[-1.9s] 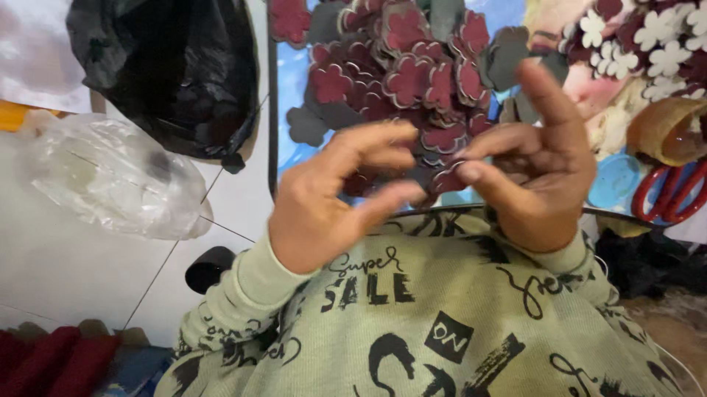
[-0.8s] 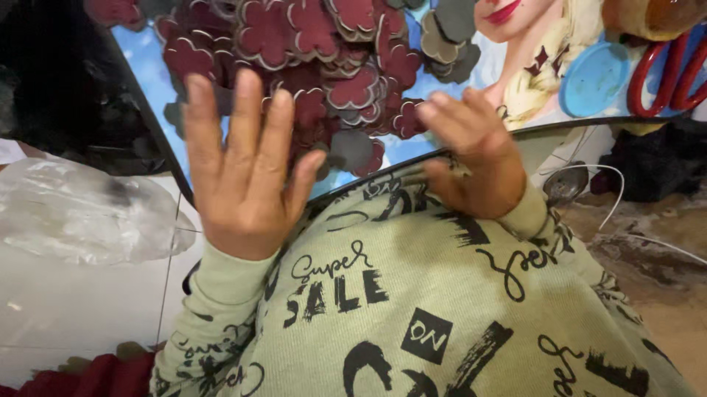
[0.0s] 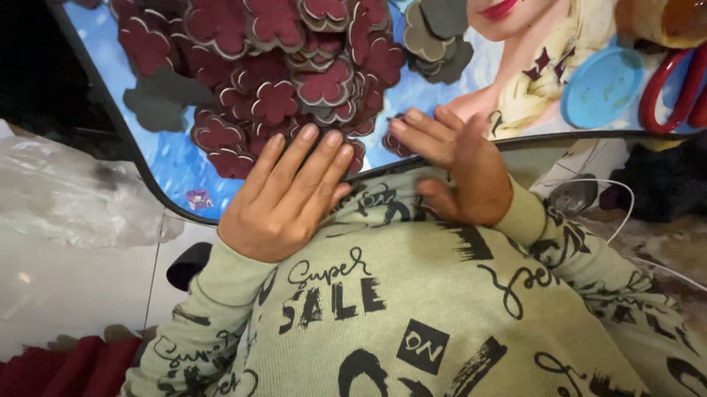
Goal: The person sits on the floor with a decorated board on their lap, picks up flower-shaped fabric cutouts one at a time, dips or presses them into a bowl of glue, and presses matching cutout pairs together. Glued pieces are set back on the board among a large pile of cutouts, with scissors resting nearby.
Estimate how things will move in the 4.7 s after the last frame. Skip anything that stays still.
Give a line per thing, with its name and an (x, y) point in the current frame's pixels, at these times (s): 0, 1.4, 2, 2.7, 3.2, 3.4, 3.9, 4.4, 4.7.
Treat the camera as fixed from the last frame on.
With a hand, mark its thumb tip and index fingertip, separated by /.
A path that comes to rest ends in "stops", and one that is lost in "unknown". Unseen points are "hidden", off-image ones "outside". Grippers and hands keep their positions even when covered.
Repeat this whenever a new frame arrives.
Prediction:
maroon flower cutout with white edge: (398, 139) (421, 143) hidden hidden hidden hidden hidden hidden hidden
maroon flower cutout with white back: hidden hidden hidden hidden hidden outside outside outside (472, 78)
rounded cutout with dark gray back: hidden (338, 161) (241, 106) (251, 122) (259, 134) stops
left hand: (344, 185)/(344, 144) (343, 177)/(339, 157) (269, 129)/(253, 104) (343, 41)/outside unknown
right hand: (406, 187)/(415, 115) (431, 148)/(449, 139) (440, 98)/(619, 24) (489, 133)/(520, 106) (592, 117)/(661, 91) (562, 94)/(623, 54) (536, 50)/(591, 12) (545, 96)/(581, 70) (597, 167)/(584, 129)

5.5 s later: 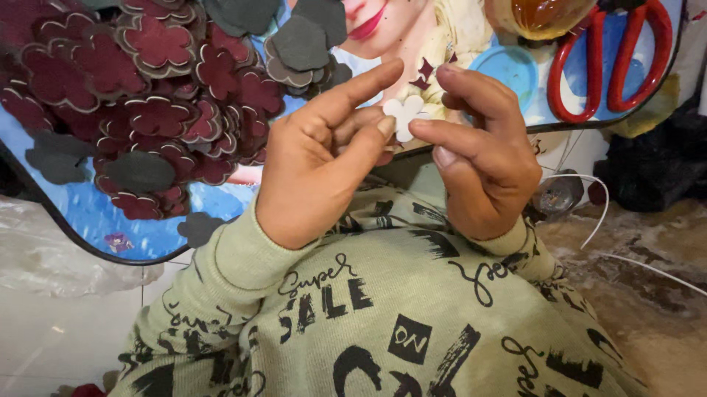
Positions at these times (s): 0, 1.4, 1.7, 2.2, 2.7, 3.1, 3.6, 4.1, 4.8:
maroon flower cutout with white back: (405, 116) (404, 135) (416, 148) (421, 151) (421, 132) (414, 132) (441, 154) (406, 158) (405, 154)
dark brown backing cutout: hidden hidden hidden hidden hidden hidden (373, 108) (396, 155) (399, 150)
left hand: (386, 128)/(394, 69) (382, 142)/(374, 73) (390, 151)/(382, 98) (378, 134)/(369, 107) (340, 58)/(313, 59) (324, 52)/(310, 63) (341, 95)/(338, 101) (366, 133)/(375, 123) (377, 152)/(382, 89)
right hand: (444, 146)/(422, 124) (450, 129)/(519, 68) (437, 136)/(541, 73) (446, 147)/(554, 91) (441, 133)/(529, 73) (437, 133)/(519, 74) (459, 146)/(549, 55) (428, 148)/(480, 42) (429, 141)/(474, 43)

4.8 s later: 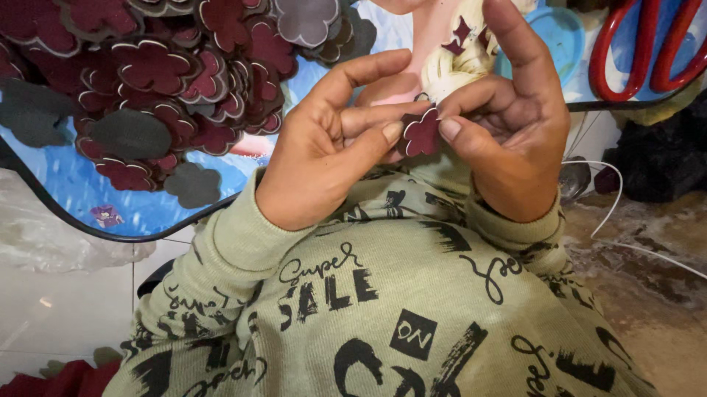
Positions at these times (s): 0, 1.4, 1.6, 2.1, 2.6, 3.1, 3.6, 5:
maroon flower cutout with white back: (422, 132) (407, 118) (408, 119) (414, 117) (414, 120) (411, 123) (417, 107) (435, 124)
dark brown backing cutout: (415, 128) (404, 114) (405, 115) (413, 111) (413, 116) (410, 119) (415, 104) (435, 120)
left hand: (394, 129)/(402, 57) (393, 119)/(374, 35) (395, 121)/(378, 36) (409, 128)/(373, 30) (407, 136)/(372, 29) (401, 128)/(374, 38) (408, 117)/(378, 26) (426, 134)/(406, 49)
right hand: (448, 120)/(505, 11) (441, 119)/(499, 17) (431, 118)/(494, 16) (440, 115)/(503, 18) (432, 112)/(500, 13) (440, 107)/(510, 8) (427, 136)/(516, 17) (444, 141)/(543, 33)

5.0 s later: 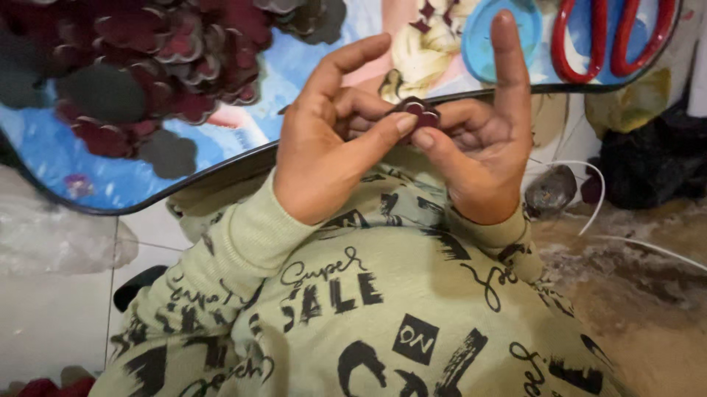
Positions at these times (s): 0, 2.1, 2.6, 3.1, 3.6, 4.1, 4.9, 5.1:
maroon flower cutout with white back: hidden hidden hidden hidden hidden outside (399, 121) (396, 117)
right hand: (423, 133)/(511, 34) (417, 125)/(517, 76) (448, 121)/(541, 76) outside outside (484, 28)/(535, 14) (428, 139)/(412, 120) (430, 134)/(404, 115)

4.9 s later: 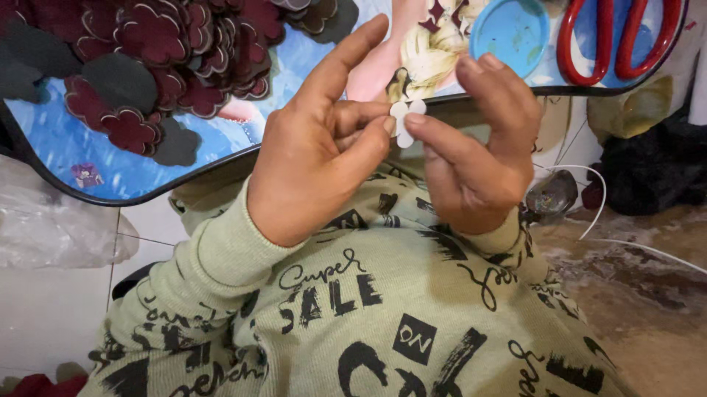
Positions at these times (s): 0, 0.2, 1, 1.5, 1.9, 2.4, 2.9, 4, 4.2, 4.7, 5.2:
maroon flower cutout with white back: (407, 120) (403, 116) (406, 127) (429, 115) (411, 121) (413, 125) (378, 86) (394, 150) (392, 151) (389, 149) (391, 140)
dark brown backing cutout: hidden hidden hidden hidden hidden (370, 35) (299, 11) (387, 144) (386, 145) (387, 143) (389, 136)
left hand: (385, 126)/(371, 17) (378, 123)/(361, 13) (381, 125)/(354, 20) (313, 27)/(305, 11) unknown
right hand: (434, 140)/(418, 120) (436, 135)/(410, 115) (438, 125)/(465, 95) (442, 125)/(485, 88) (430, 129)/(463, 94) (430, 132)/(468, 76) (394, 82)/outside (416, 145)/(438, 40) (416, 146)/(437, 42) (407, 144)/(432, 40) (409, 140)/(447, 41)

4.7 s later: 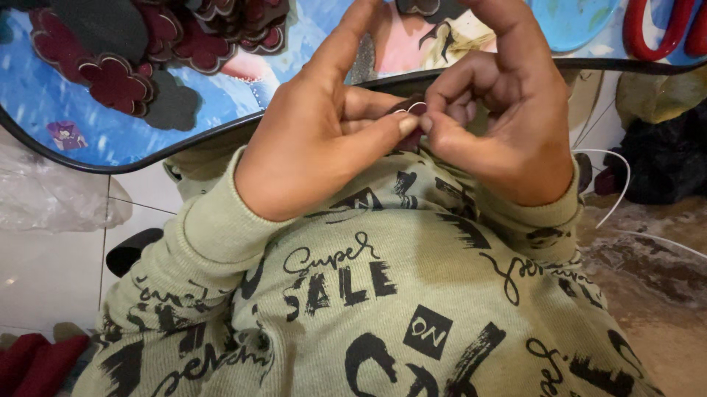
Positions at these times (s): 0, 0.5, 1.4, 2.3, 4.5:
maroon flower cutout with white back: (411, 124) (413, 113) (439, 85) (431, 91) hidden
dark brown backing cutout: (409, 117) (411, 109) (438, 81) (431, 86) hidden
left hand: (395, 123)/outside (390, 118)/outside (433, 109)/outside (410, 95)/outside outside
right hand: (430, 119)/outside (433, 115)/outside (457, 78)/outside (450, 86)/outside outside

